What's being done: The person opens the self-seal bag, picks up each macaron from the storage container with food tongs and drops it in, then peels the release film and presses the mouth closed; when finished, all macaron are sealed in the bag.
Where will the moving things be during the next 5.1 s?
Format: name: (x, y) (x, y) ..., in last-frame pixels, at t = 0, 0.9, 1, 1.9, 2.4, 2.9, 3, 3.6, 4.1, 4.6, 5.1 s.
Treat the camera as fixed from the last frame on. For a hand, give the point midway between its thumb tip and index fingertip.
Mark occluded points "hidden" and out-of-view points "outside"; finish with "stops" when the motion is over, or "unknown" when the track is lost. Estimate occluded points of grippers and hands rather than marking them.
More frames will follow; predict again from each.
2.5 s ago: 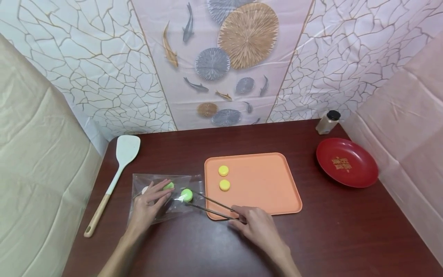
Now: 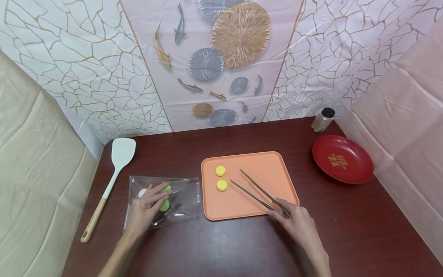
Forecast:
metal food tongs: (260, 195) (247, 189) (246, 189) (238, 191) (215, 203) (202, 199) (202, 199) (228, 197) (250, 201) (246, 201) (233, 204)
yellow macaron: (220, 170) (220, 170) (220, 170) (210, 175) (187, 195) (177, 189) stops
yellow macaron: (221, 185) (221, 185) (221, 185) (221, 185) (221, 185) (221, 185) (221, 185) (221, 185) (221, 185) (220, 186) (205, 191)
right hand: (274, 205) (262, 196) (260, 195) (252, 198) (232, 211) (217, 204) (218, 204) (245, 207) (265, 210) (261, 211) (249, 214)

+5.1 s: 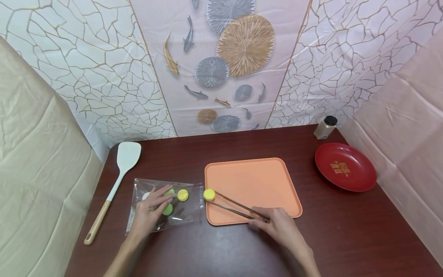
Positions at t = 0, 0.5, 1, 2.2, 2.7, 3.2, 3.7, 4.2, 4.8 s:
metal food tongs: (237, 209) (209, 216) (208, 216) (320, 202) (313, 195) (320, 206) stops
clear self-seal bag: (168, 204) (168, 204) (168, 204) (168, 204) (168, 205) (166, 205) (162, 208) (163, 213) (193, 235)
green macaron: (167, 209) (167, 209) (167, 209) (167, 209) (167, 209) (167, 211) (166, 214) (168, 218) (184, 232)
yellow macaron: (183, 195) (183, 195) (183, 195) (183, 195) (183, 195) (179, 201) (174, 206) (175, 213) (190, 242)
yellow macaron: (209, 195) (181, 208) (181, 208) (181, 208) (181, 208) (179, 213) (178, 218) (180, 223) (204, 239)
left hand: (177, 196) (176, 197) (177, 197) (189, 181) (190, 184) (185, 184) (178, 186) (179, 191) (185, 207)
right hand: (252, 218) (226, 219) (225, 218) (332, 215) (327, 209) (224, 246) (191, 238) (185, 230) (224, 245)

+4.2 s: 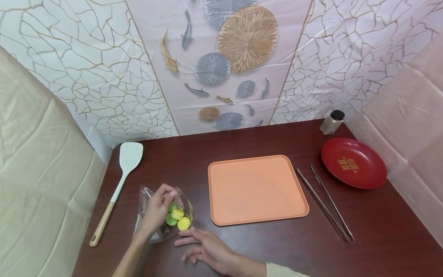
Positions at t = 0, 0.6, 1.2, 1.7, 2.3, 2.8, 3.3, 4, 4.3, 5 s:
clear self-seal bag: (166, 215) (197, 237) (232, 245) (237, 239) (239, 223) (241, 222) (240, 222) (228, 232) (228, 234) (226, 234)
green macaron: (171, 219) (187, 235) (224, 249) (233, 249) (234, 237) (235, 239) (226, 242) (230, 244) stops
yellow macaron: (178, 214) (194, 244) (236, 254) (244, 243) (246, 234) (247, 236) hidden hidden hidden hidden
yellow macaron: (183, 224) (208, 241) (248, 245) (255, 240) (256, 229) (257, 230) hidden hidden hidden hidden
left hand: (182, 192) (187, 209) (212, 222) (214, 222) (216, 211) (217, 200) (222, 209) (221, 214) (220, 218) (218, 217)
right hand: (189, 231) (228, 247) (271, 245) (274, 230) (271, 211) (270, 209) (220, 214) (217, 212) stops

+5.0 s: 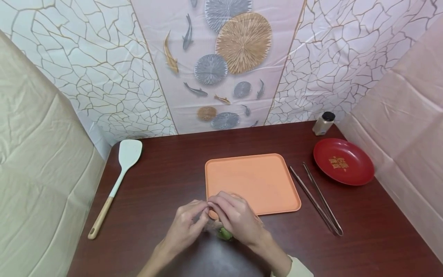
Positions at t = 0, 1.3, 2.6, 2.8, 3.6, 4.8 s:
clear self-seal bag: (221, 223) (225, 222) (233, 219) stops
thin release film strip: hidden (215, 206) (296, 193) (301, 200) hidden (306, 212)
left hand: (214, 208) (216, 208) (206, 204) (205, 204) (204, 205) (204, 209)
right hand: (212, 203) (223, 199) (334, 182) (346, 191) (350, 224) (265, 217)

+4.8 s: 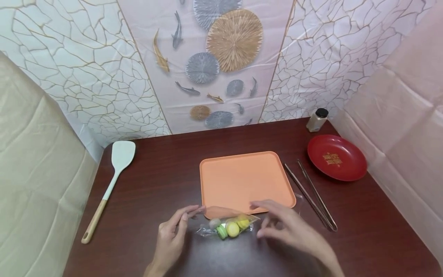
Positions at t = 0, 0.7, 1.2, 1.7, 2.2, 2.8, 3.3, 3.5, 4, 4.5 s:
clear self-seal bag: (226, 222) (223, 224) (224, 222) (224, 220) (221, 225) (215, 229) (222, 229) (222, 229) (216, 231) (193, 234)
green macaron: (222, 232) (221, 232) (221, 232) (221, 232) (221, 232) (220, 234) (218, 234) (218, 235) (213, 237) (189, 247)
yellow macaron: (233, 229) (232, 229) (232, 229) (232, 228) (231, 230) (230, 233) (229, 232) (229, 233) (224, 236) (200, 243)
yellow macaron: (243, 223) (243, 223) (242, 223) (241, 222) (240, 227) (240, 227) (240, 226) (239, 226) (235, 228) (212, 236)
left hand: (198, 209) (202, 215) (201, 216) (200, 213) (208, 213) (210, 223) (204, 224) (203, 227) (196, 232) (169, 221)
right hand: (259, 216) (250, 212) (255, 210) (254, 209) (235, 211) (231, 221) (248, 221) (250, 223) (248, 224) (225, 213)

